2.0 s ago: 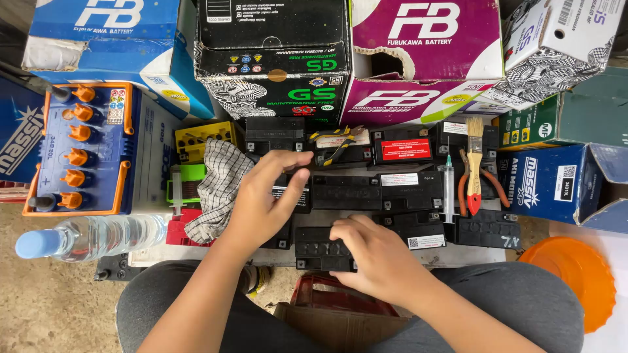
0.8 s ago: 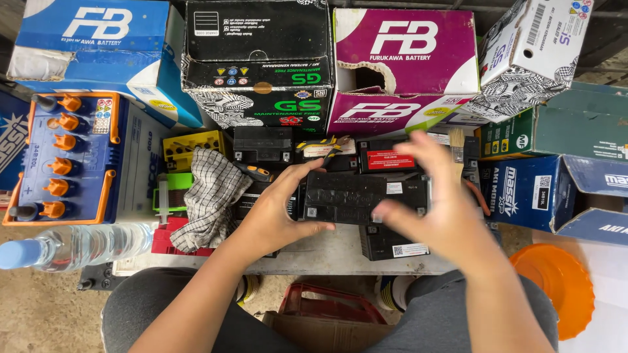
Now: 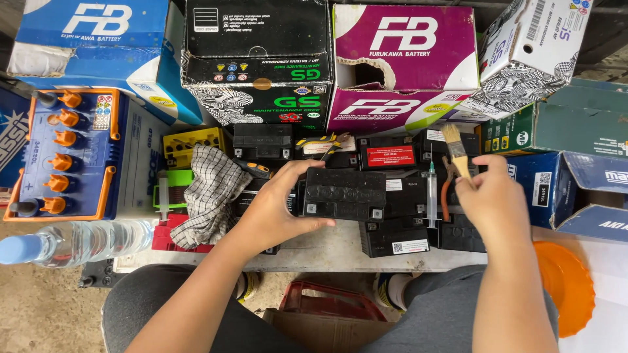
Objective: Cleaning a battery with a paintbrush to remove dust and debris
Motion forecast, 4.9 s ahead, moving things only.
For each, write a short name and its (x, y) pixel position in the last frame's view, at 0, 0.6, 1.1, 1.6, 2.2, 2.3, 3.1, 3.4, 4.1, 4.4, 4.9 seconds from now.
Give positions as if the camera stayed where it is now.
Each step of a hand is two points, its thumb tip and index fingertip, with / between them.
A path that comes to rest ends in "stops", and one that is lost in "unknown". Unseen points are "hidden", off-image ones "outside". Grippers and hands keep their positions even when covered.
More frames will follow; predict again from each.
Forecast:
wooden paintbrush with red tip: (461, 165) (451, 170) (388, 154) (437, 161) (406, 158) (439, 151) (448, 164) (398, 185) (417, 180) (485, 164) (465, 170)
right hand: (463, 180)/(476, 164) (483, 178)/(515, 163) (411, 143)/(407, 127) (458, 150)/(436, 156) (419, 151)/(411, 154) (454, 141)/(445, 145) (468, 150)/(452, 163) (409, 173)/(395, 189) (427, 172)/(416, 175) (506, 149)/(494, 156) (473, 157)/(462, 166)

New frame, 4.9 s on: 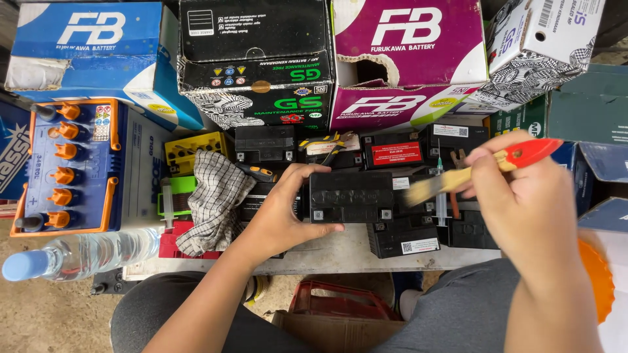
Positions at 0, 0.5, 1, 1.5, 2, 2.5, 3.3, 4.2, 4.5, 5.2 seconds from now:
wooden paintbrush with red tip: (476, 174) (409, 190) (371, 252) (364, 260) (357, 261) (349, 261) (411, 255) (451, 199) (465, 210) (439, 214)
left hand: (339, 229)/(329, 172) (340, 230)/(330, 172) (339, 228)/(329, 172) (333, 230)/(329, 171) (315, 231)/(327, 166) (312, 233)/(325, 163) (327, 229)/(330, 167) stops
right hand: (483, 156)/(471, 165) (416, 179)/(405, 181) (367, 261)/(366, 257) (359, 272)/(357, 263) (354, 271)/(350, 269) (348, 276)/(343, 269) (407, 254)/(394, 251) (450, 196)/(445, 200) (472, 198)/(458, 197) (439, 206)/(428, 208)

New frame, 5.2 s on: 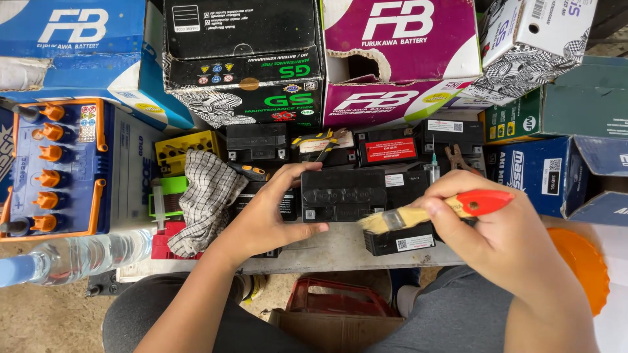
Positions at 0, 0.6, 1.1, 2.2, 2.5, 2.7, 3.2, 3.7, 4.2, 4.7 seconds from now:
wooden paintbrush with red tip: (432, 211) (449, 196) (401, 187) (357, 178) (412, 156) (372, 182) (431, 166) (486, 159) (426, 176) (407, 195)
left hand: (323, 229)/(321, 169) (323, 228)/(320, 169) (324, 229)/(320, 167) (324, 228)/(313, 155) (324, 228)/(317, 158) (324, 230)/(318, 161) stops
right hand: (432, 203)/(421, 205) (453, 189)/(444, 191) (405, 183)/(400, 180) (360, 176)/(354, 169) (419, 143)/(414, 142) (378, 175)/(372, 173) (444, 153)/(428, 153) (492, 139)/(481, 139) (433, 160)/(417, 161) (413, 193)/(404, 182)

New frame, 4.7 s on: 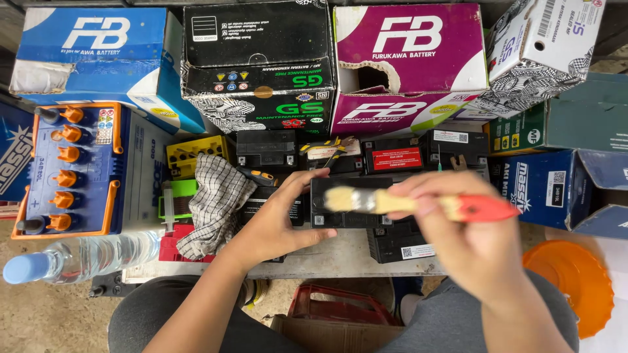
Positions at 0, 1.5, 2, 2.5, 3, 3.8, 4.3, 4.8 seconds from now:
wooden paintbrush with red tip: (415, 204) (386, 243) (413, 227) (413, 225) (353, 256) (318, 278) (395, 232) (447, 205)
left hand: (333, 234)/(329, 172) (318, 235)/(328, 171) (331, 236)/(329, 172) (331, 235)/(328, 171) (329, 239)/(328, 173) (317, 239)/(320, 167) (321, 236)/(321, 167) (329, 234)/(326, 177)
right hand: (421, 202)/(412, 192) (386, 248)/(380, 239) (413, 223)/(408, 217) (410, 221)/(405, 214) (346, 263)/(345, 254) (304, 295)/(314, 291) (397, 227)/(385, 224) (450, 187)/(433, 194)

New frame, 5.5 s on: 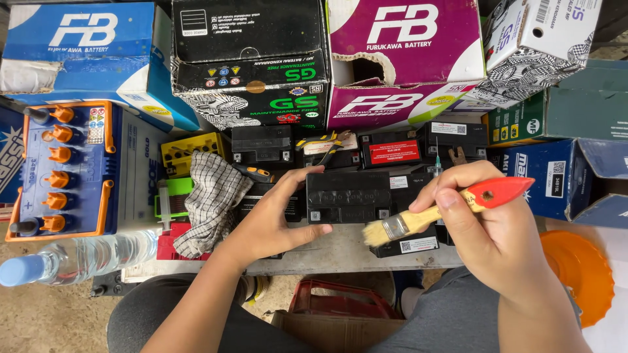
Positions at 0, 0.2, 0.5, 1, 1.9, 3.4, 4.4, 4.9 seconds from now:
wooden paintbrush with red tip: (444, 209) (432, 209) (473, 176) (481, 161) (455, 162) (461, 164) (380, 169) (408, 169)
right hand: (445, 190)/(436, 199) (433, 191)/(416, 203) (489, 157)/(486, 159) (492, 140)/(488, 144) (470, 145)/(461, 145) (476, 147)/(472, 139) (381, 173)/(377, 159) (413, 156)/(403, 148)

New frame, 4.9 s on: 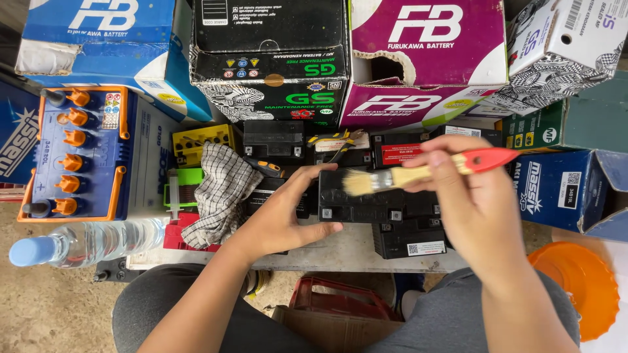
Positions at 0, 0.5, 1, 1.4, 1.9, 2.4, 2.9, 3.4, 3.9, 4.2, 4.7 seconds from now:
wooden paintbrush with red tip: (427, 172) (455, 174) (516, 172) (425, 184) (493, 169) (483, 174) (400, 187) (416, 181) (484, 164) (420, 187) (444, 178)
right hand: (433, 159)/(422, 149) (467, 162)/(455, 149) (532, 141)/(518, 135) (431, 171)/(424, 161) (508, 150)/(505, 141) (494, 147)/(487, 151) (405, 180)/(398, 167) (427, 174)/(416, 162) (496, 145)/(488, 136) (427, 174)/(415, 162) (459, 166)/(446, 155)

